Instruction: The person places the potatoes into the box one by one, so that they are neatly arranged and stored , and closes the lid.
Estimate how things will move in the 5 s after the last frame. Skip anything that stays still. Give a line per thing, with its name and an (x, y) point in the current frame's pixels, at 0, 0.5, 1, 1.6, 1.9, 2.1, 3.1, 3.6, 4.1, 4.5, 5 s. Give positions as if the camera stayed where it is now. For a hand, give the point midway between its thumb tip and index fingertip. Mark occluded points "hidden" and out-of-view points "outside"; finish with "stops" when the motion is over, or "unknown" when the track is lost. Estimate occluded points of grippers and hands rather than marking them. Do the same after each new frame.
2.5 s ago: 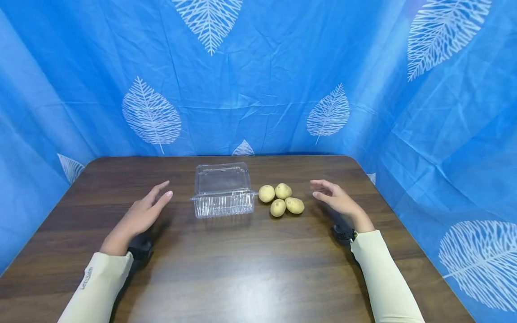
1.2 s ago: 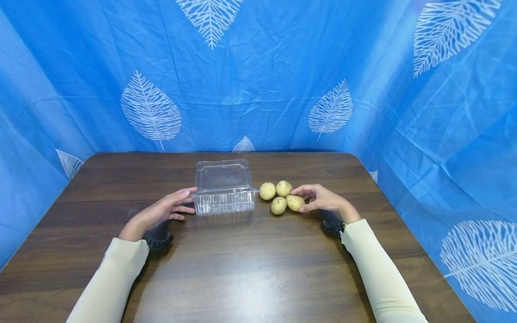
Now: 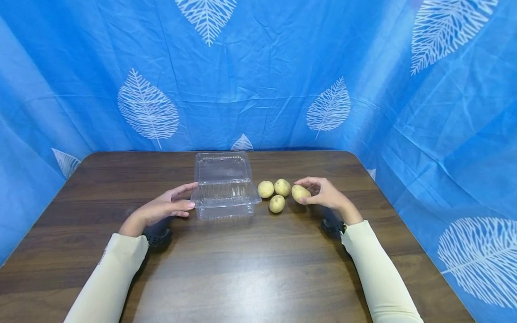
oblong yellow potato: (301, 194) (300, 189) (296, 187) (288, 184) (283, 183) (280, 184) (262, 185) (249, 186) (236, 188) (228, 188) (220, 192)
right hand: (300, 193) (299, 188) (295, 187) (290, 184) (285, 183) (282, 184) (264, 185) (251, 186) (238, 188) (230, 188) (221, 192)

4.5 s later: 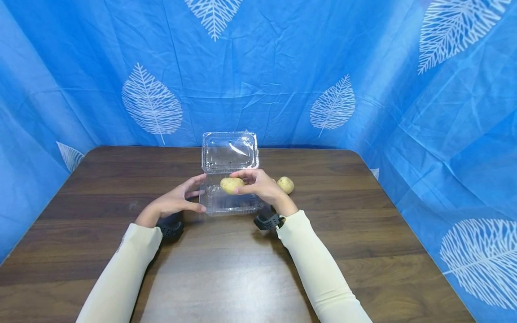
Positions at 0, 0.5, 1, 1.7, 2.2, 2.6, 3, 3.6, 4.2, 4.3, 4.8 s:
oblong yellow potato: (232, 185) (223, 189) (218, 200) stops
right hand: (234, 185) (224, 189) (220, 200) (219, 203) (220, 198) (225, 194) (233, 191) (255, 178) (274, 169) (277, 168) (286, 169)

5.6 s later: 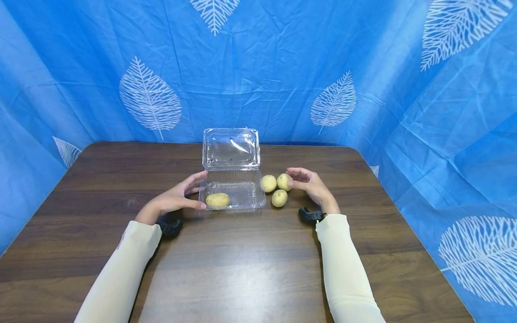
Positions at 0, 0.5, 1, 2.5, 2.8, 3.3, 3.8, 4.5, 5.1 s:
plump yellow potato: (284, 181) (284, 181) (286, 182) (283, 169) (279, 169) (271, 169) (261, 172) (247, 174) (236, 175)
right hand: (290, 177) (289, 182) (290, 182) (286, 169) (281, 168) (273, 167) (263, 170) (249, 173) (238, 174)

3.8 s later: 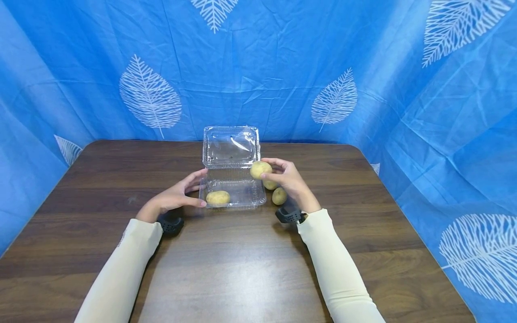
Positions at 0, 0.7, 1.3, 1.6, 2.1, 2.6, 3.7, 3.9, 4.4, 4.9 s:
plump yellow potato: (261, 170) (247, 172) (236, 173) (231, 172) (223, 175) (219, 179) (218, 183) stops
right hand: (263, 168) (249, 171) (239, 173) (234, 172) (225, 173) (221, 178) (221, 181) (222, 181) (226, 180) (235, 180)

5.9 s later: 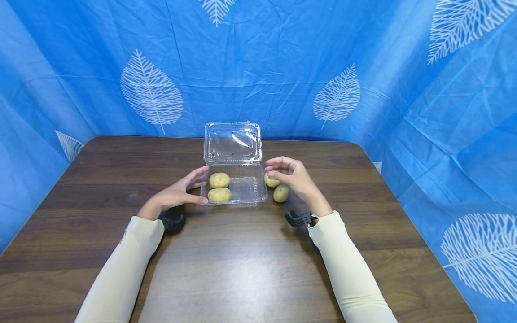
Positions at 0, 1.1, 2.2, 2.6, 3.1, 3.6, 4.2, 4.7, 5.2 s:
small round yellow potato: (280, 193) (280, 193) (281, 194) (284, 189) (282, 182) (277, 181) (268, 179) (259, 178) (254, 178)
right hand: (269, 170) (289, 184) (287, 192) (288, 188) (286, 181) (280, 179) (271, 177) (262, 176) (256, 176)

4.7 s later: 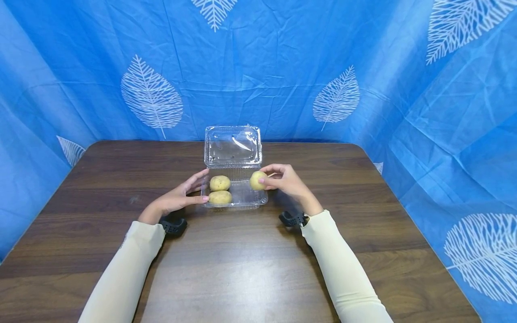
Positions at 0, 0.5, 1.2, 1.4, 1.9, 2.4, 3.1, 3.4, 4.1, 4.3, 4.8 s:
small round yellow potato: (258, 180) (253, 181) (245, 185) (245, 187) (241, 194) stops
right hand: (261, 178) (256, 178) (247, 183) (245, 184) (241, 192) (241, 195) (241, 190) (242, 187) (255, 174) (260, 169) (271, 165)

